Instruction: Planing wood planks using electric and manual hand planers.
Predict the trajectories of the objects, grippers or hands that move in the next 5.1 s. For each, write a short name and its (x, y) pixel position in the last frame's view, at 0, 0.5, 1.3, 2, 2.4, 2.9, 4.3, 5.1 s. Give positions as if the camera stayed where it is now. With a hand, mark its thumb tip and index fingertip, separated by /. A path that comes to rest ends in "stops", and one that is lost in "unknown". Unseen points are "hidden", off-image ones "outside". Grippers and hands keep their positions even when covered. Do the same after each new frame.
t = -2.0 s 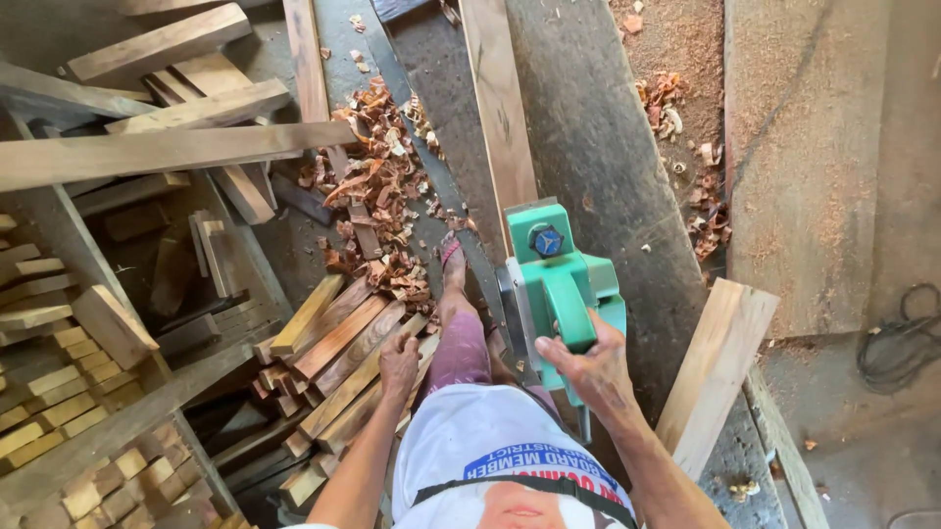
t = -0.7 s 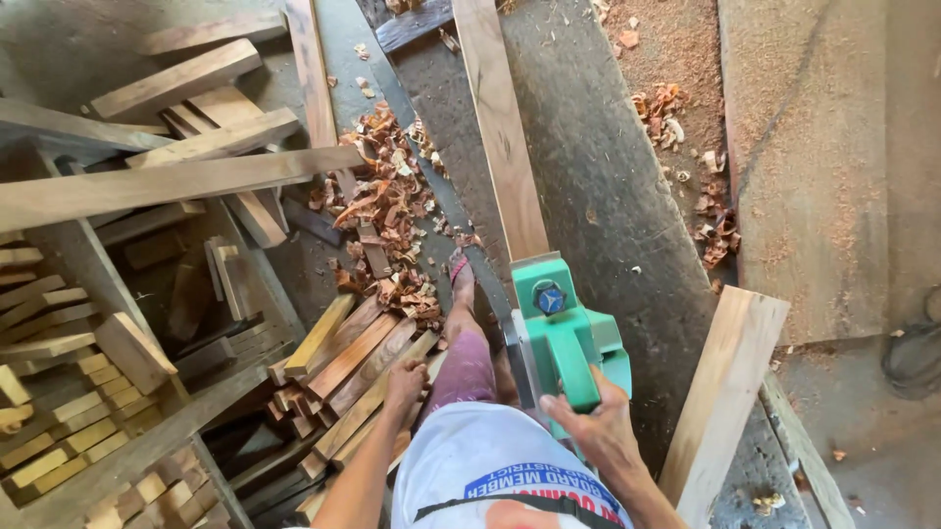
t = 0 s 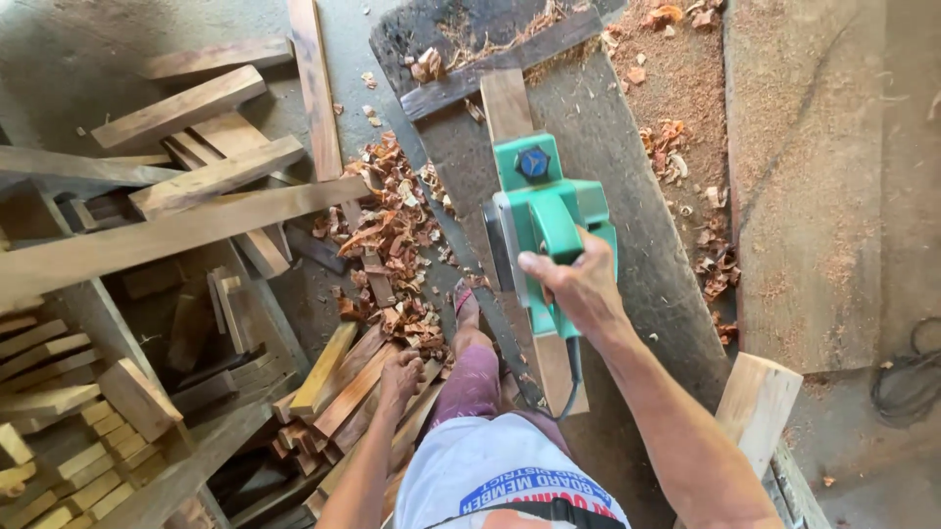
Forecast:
green electric planer: (548, 231) (528, 125) (705, 425) (683, 427) (680, 430) (659, 437) outside outside
smooth brown plank with yellow edge: (534, 242) (534, 242) (548, 291) (575, 325) (573, 298) (567, 267) (583, 284) (583, 284)
left hand: (419, 360)/(421, 354) (432, 309)/(435, 306) (569, 375)/(550, 315) (469, 317)/(563, 317) (527, 304)/(536, 282) (584, 345)/(540, 326) outside/(762, 520) outside
right hand: (525, 259)/(534, 255) (501, 151)/(512, 149) (710, 465)/(716, 450) (687, 465)/(695, 465) (686, 472)/(691, 467) (684, 502)/(692, 466) outside outside

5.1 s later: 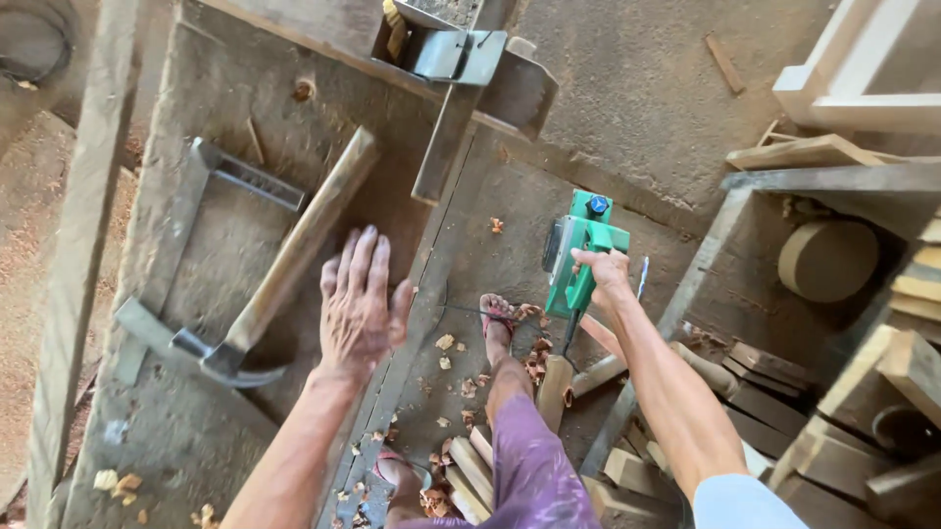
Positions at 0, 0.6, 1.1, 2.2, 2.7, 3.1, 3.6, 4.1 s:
green electric planer: (585, 257) (594, 180) hidden (673, 268) (673, 268) hidden hidden hidden
long wooden hand plane with crossbar: (390, 37) (390, 37) (390, 37) hidden hidden hidden outside outside
left hand: (407, 285)/(381, 240) (413, 358)/(380, 324) (387, 406)/(356, 384) outside outside outside outside outside
right hand: (573, 252)/(584, 248) (574, 213)/(575, 211) (568, 224)/(567, 224) (818, 155)/(805, 140) unknown

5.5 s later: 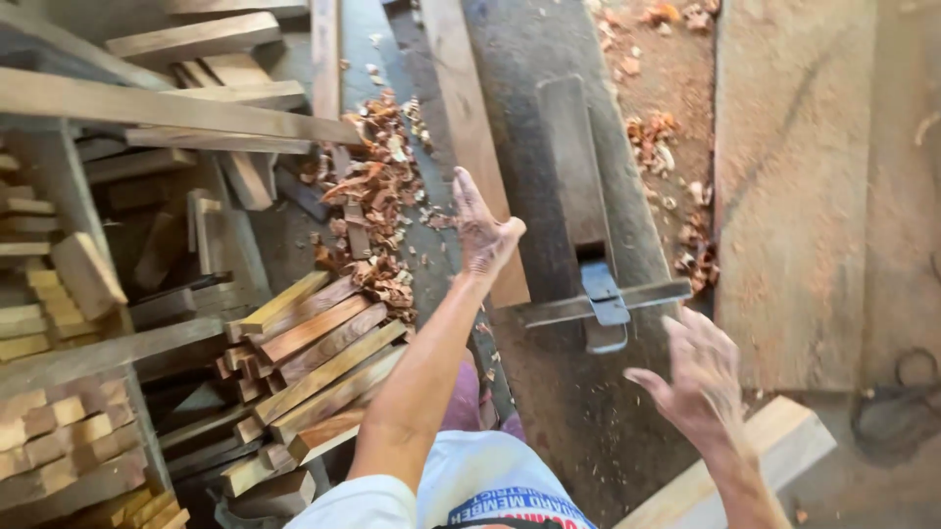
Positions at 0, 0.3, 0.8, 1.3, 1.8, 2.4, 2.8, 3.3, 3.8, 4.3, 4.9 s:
long wooden hand plane with crossbar: (582, 213) (586, 227) (551, 156) (502, 151) (490, 99) (463, 30) (539, 306) (484, 41) (464, 25) (507, 280) (458, 9)
left hand: (511, 220)/(454, 168) (516, 233)/(457, 180) (490, 191)/(476, 186) (496, 234)/(475, 200) (460, 157)/(462, 134) (432, 60)/(430, 51) (529, 371)/(514, 341) (448, 59)/(448, 49) (422, 6)/(420, 11) (489, 330)/(478, 302) (416, 7)/(417, 6)
right hand: (632, 375)/(672, 323) (594, 335)/(599, 263) (542, 275)/(567, 193) (517, 277)/(526, 187) (507, 201)/(506, 121) (463, 106)/(461, 42) (564, 410)/(566, 329) (485, 106)/(491, 34) (436, 62)/(453, 6) (530, 389)/(527, 305) (435, 59)/outside

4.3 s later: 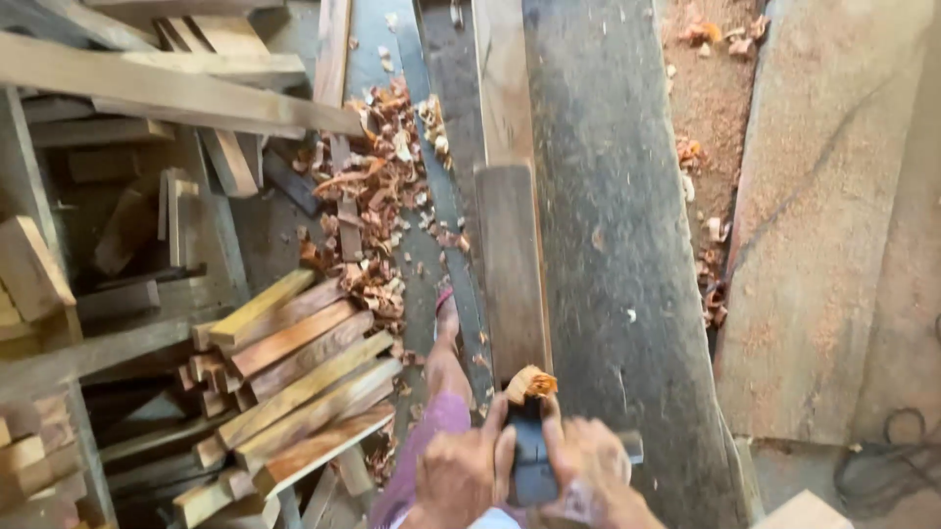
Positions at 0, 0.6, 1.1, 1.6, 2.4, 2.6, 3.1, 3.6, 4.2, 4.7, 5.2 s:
long wooden hand plane with crossbar: (518, 331) outside outside (532, 285) outside outside (525, 327) (510, 50) (507, 41) (503, 279) outside
left hand: (511, 425)/(499, 386) (473, 13)/(470, 8) outside (524, 394)/(512, 357) outside outside (519, 429)/(502, 389) (482, 79)/(488, 58) (475, 49)/(470, 42) (498, 376)/(487, 341) (473, 7)/outside
right hand: (541, 482)/(551, 387) (483, 78)/outside (494, 50)/outside (541, 432)/(566, 348) outside (492, 32)/outside (546, 479)/(556, 406) (520, 154)/(535, 102) unknown

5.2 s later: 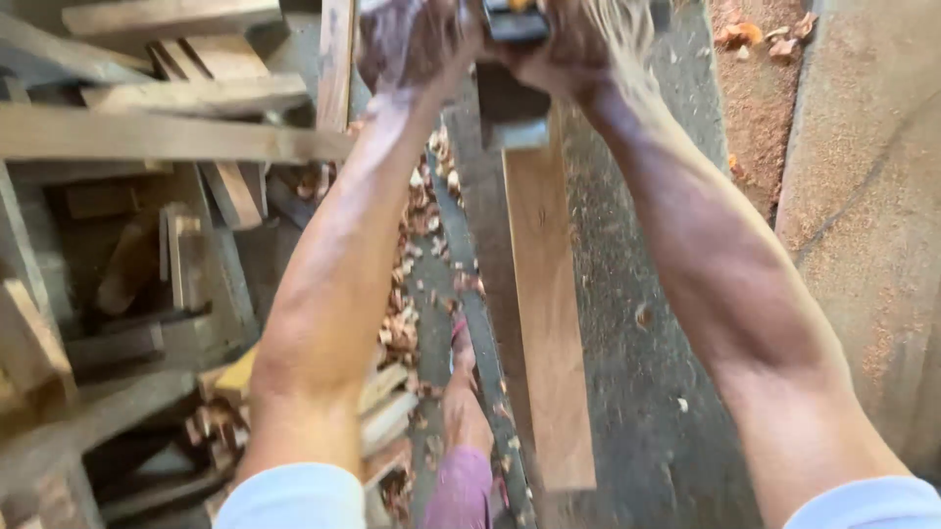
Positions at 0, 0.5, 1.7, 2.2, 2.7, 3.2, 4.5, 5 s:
long wooden hand plane with crossbar: (512, 18) (523, 71) (537, 15) (540, 281) (548, 236) outside outside (524, 81)
left hand: (490, 39)/(475, 6) (509, 134)/(493, 98) (515, 33)/(506, 25) (546, 413)/(519, 351) (536, 345)/(525, 305) (479, 19)/(472, 10) outside (495, 90)/(489, 76)
right hand: (506, 104)/(529, 55) (523, 183)/(546, 93) (505, 38)/outside (552, 454)/(584, 350) (538, 419)/(579, 330) (493, 56)/outside (484, 46)/outside (496, 146)/(538, 88)

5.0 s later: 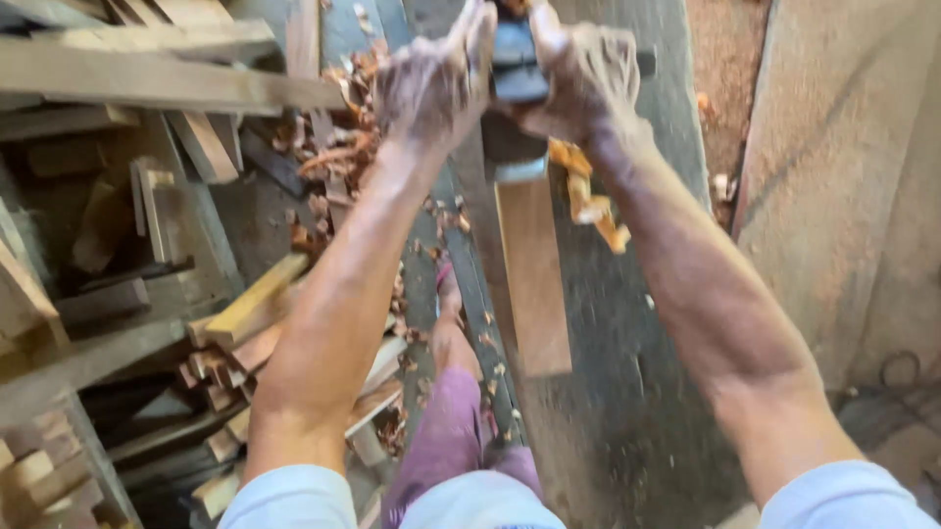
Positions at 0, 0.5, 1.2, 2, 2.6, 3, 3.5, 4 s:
long wooden hand plane with crossbar: (512, 22) (556, 297) outside (534, 245) outside outside (594, 353) (537, 101)
left hand: (483, 31)/(475, 18) (558, 412)/(537, 373) outside (518, 352)/(518, 327) outside outside (603, 473)/(573, 417) (531, 176)/(517, 144)
right hand: (486, 94)/(526, 30) (571, 467)/(583, 393) outside (543, 400)/(571, 295) outside (522, 66)/outside (625, 464)/(635, 407) (554, 238)/(574, 152)

